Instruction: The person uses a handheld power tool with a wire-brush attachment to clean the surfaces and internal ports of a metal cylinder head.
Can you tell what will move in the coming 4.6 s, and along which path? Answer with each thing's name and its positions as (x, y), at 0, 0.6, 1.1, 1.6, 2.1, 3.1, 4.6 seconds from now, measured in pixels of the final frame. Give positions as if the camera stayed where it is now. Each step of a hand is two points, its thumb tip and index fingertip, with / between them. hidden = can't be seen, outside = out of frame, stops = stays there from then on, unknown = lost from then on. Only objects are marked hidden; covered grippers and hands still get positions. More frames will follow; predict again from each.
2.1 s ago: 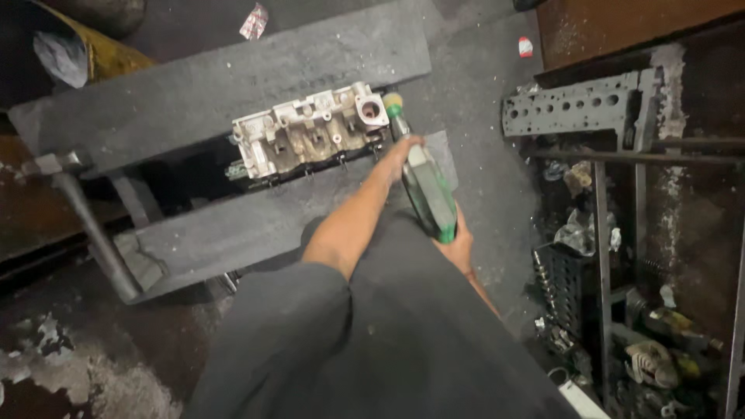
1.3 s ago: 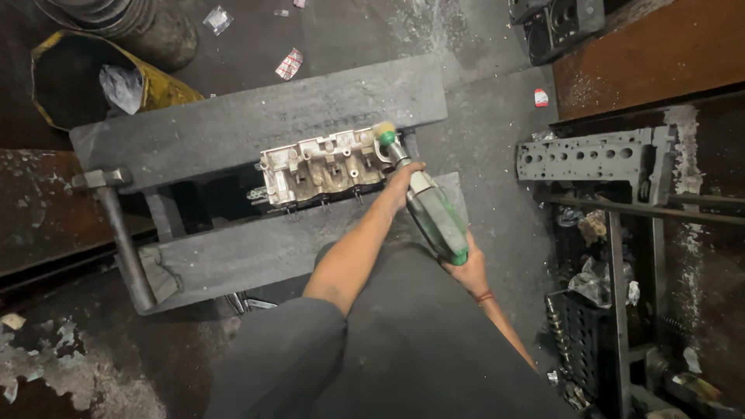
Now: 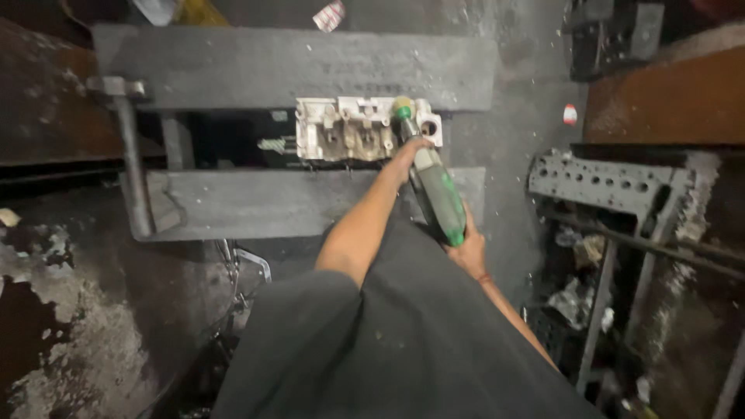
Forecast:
green power drill with wire brush: (436, 191) (413, 194) (406, 214) (368, 230) (364, 232) (359, 215) (402, 236)
left hand: (428, 142)/(433, 145) (396, 147)/(404, 149) (387, 165)/(394, 169) (355, 186)/(362, 189) (354, 180)/(361, 183) (346, 166)/(352, 171) (397, 181)/(401, 187)
right hand: (441, 240)/(465, 199) (434, 239)/(442, 197) (425, 261)/(435, 214) (388, 280)/(393, 238) (384, 286)/(389, 234) (380, 263)/(385, 217) (401, 292)/(427, 249)

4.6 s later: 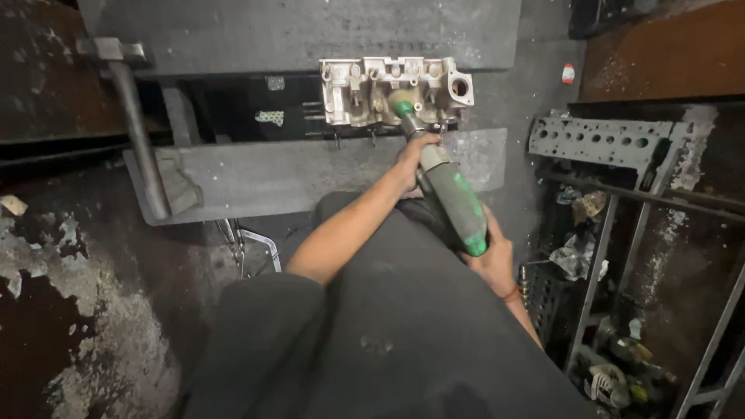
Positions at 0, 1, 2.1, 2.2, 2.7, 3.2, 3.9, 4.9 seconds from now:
green power drill with wire brush: (448, 193) (418, 192) (405, 191) (405, 191) (390, 195) (394, 187) (401, 193) (412, 200)
left hand: (437, 138)/(439, 144) (414, 139)/(417, 146) (397, 139)/(401, 145) (398, 139)/(400, 146) (391, 133)/(391, 141) (401, 127)/(401, 134) (398, 143)/(401, 149) (415, 151)/(417, 157)
right hand: (456, 249)/(483, 203) (444, 235)/(451, 201) (420, 245)/(439, 197) (422, 239)/(439, 196) (400, 239)/(422, 196) (404, 232)/(422, 190) (407, 242)/(429, 198) (412, 248)/(438, 215)

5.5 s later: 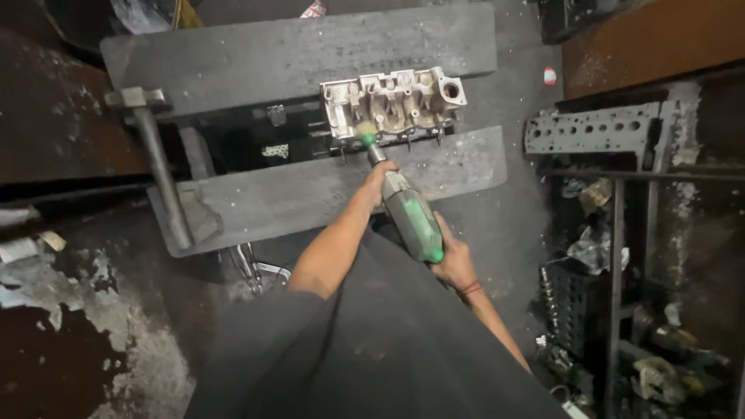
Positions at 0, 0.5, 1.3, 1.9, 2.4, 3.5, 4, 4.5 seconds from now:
green power drill with wire brush: (409, 214) (440, 215) (466, 193) (456, 189) (461, 185) (455, 191) (482, 208) (472, 190)
left hand: (397, 161)/(402, 166) (424, 166)/(425, 173) (445, 147)/(447, 151) (436, 142)/(439, 147) (440, 137)/(442, 143) (435, 147)/(439, 155) (463, 142)/(469, 148) (460, 148)/(463, 156)
right hand: (429, 256)/(438, 213) (463, 256)/(475, 214) (495, 232)/(501, 185) (496, 233)/(487, 181) (497, 228)/(494, 176) (488, 231)/(489, 184) (505, 252)/(521, 206) (496, 238)/(508, 195)

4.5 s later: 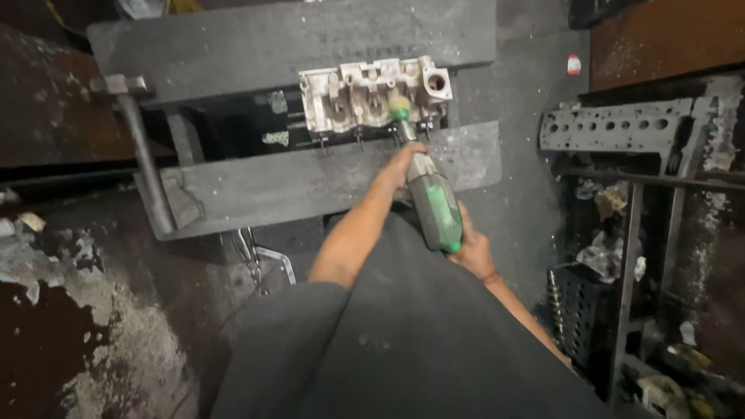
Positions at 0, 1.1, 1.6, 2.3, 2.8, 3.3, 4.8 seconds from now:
green power drill with wire brush: (432, 198) (403, 208) (406, 212) (397, 214) (404, 211) (405, 215) (403, 218)
left hand: (424, 153)/(429, 161) (393, 161)/(396, 166) (392, 163)/(396, 166) (382, 163)/(383, 168) (392, 170)/(396, 175) (394, 168)/(394, 171) (398, 165)/(401, 172)
right hand: (450, 249)/(463, 204) (425, 250)/(432, 208) (425, 252)/(431, 212) (418, 259)/(425, 212) (420, 256)/(422, 223) (421, 258)/(426, 222) (413, 245)/(425, 212)

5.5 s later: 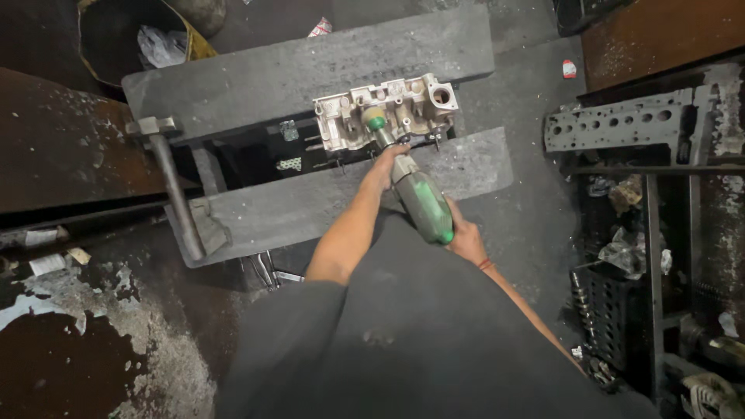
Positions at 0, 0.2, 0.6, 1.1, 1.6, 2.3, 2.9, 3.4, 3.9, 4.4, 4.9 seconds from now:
green power drill with wire brush: (420, 198) (426, 188) (427, 170) (443, 134) (461, 107) (454, 88) (457, 90) (486, 128) (439, 181) (422, 282) outside
left hand: (406, 147)/(408, 153) (409, 140)/(415, 147) (408, 125)/(414, 131) (407, 106)/(420, 108) (400, 88)/(416, 86) (405, 83)/(423, 72) (410, 79)/(432, 69) (439, 49)/(458, 57) (377, 138)/(382, 142) (351, 274)/(354, 261) outside
right hand: (439, 235)/(448, 194) (445, 225)/(453, 186) (458, 205)/(456, 163) (496, 145)/(462, 100) (518, 96)/(461, 68) (512, 53)/(486, 58) (516, 72)/(468, 59) (546, 160)/(522, 122) (503, 182)/(484, 169) (496, 271)/(467, 261) outside

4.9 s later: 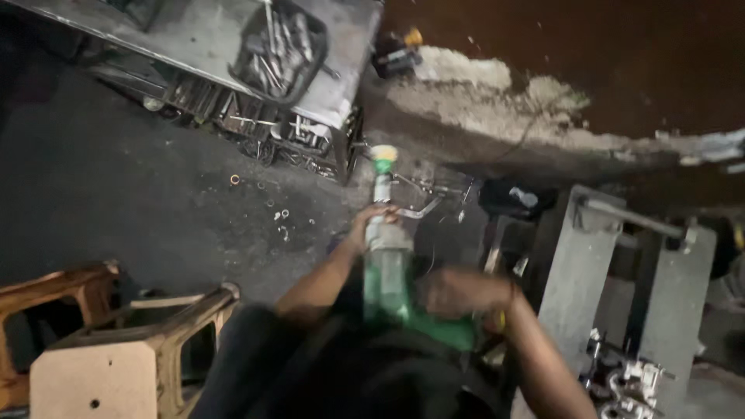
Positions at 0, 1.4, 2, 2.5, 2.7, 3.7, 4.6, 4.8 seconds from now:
green power drill with wire brush: (388, 258) (399, 253) (415, 248) (405, 253) (409, 249) (411, 255) stops
small metal chuck key: hidden (465, 166) hidden hidden hidden (453, 191) (410, 162) hidden
left hand: (380, 215)/(393, 214) (389, 205)/(409, 198) (442, 178)/(437, 170) (407, 190)/(423, 175) (423, 177)/(427, 165) (429, 194)/(434, 191) (397, 175)/(417, 188) (394, 165)/(422, 178)
right hand: (442, 313)/(439, 311) (465, 170)/(465, 169) (446, 230)/(423, 224) (433, 233)/(413, 222) (434, 233)/(417, 220) (452, 202)/(458, 187) (408, 178)/(414, 168) (404, 174)/(409, 166)

